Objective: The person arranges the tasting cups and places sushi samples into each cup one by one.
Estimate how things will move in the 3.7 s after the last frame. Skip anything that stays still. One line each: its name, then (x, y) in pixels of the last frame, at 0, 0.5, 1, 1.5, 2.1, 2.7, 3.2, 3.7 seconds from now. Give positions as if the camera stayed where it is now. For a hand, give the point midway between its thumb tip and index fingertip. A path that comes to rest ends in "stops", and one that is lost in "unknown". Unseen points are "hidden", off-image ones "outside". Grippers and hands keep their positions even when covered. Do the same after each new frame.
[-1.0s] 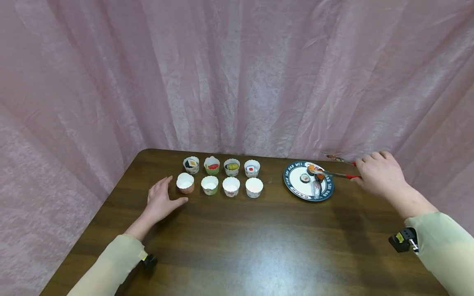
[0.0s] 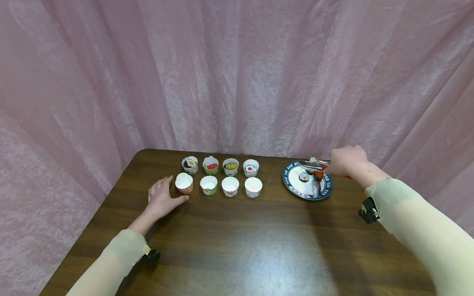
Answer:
metal tongs with red handles: (327, 166) (325, 167) (325, 165) (324, 165) (324, 163) (318, 155) (293, 151) (252, 157)
sushi with orange topping: (310, 169) (314, 165) (310, 164) (309, 164) (307, 162) (295, 155) (268, 153) (227, 162)
right hand: (326, 170) (325, 173) (327, 169) (329, 168) (330, 165) (324, 157) (299, 152) (258, 155)

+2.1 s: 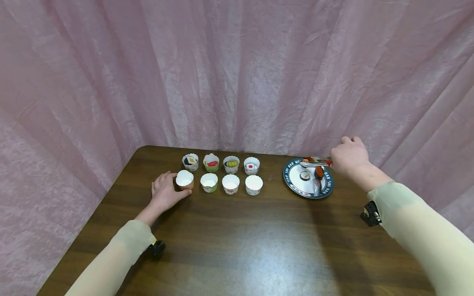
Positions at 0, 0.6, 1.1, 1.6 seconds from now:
metal tongs with red handles: (326, 161) (320, 153) (295, 149) (253, 155)
sushi with orange topping: (308, 160) (297, 153) (269, 151) (227, 159)
right hand: (331, 164) (325, 156) (300, 150) (259, 153)

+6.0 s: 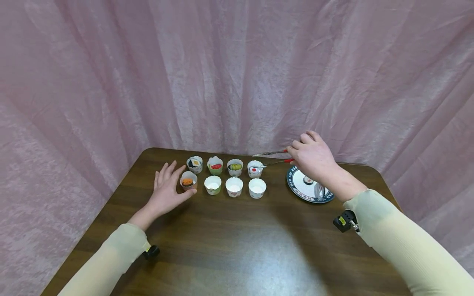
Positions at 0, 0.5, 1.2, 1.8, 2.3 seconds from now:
metal tongs with red handles: (285, 156) (320, 161) (338, 169) (339, 170) (334, 168)
left hand: (189, 178) (201, 183) unknown
right hand: (287, 156) (321, 162) (339, 170) (342, 169) (338, 167)

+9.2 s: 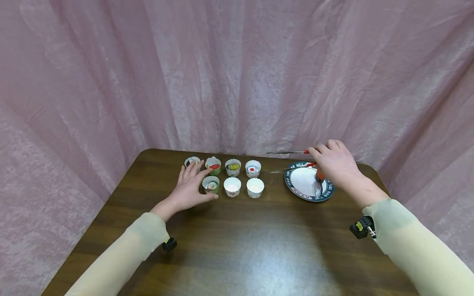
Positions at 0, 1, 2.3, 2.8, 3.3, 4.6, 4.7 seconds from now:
metal tongs with red handles: (304, 159) (340, 166) (357, 179) (358, 182) (355, 178) (343, 176) (344, 177)
left hand: (212, 182) (224, 184) (229, 185) stops
right hand: (309, 158) (344, 167) (363, 186) (363, 189) (360, 183) (348, 181) (348, 181)

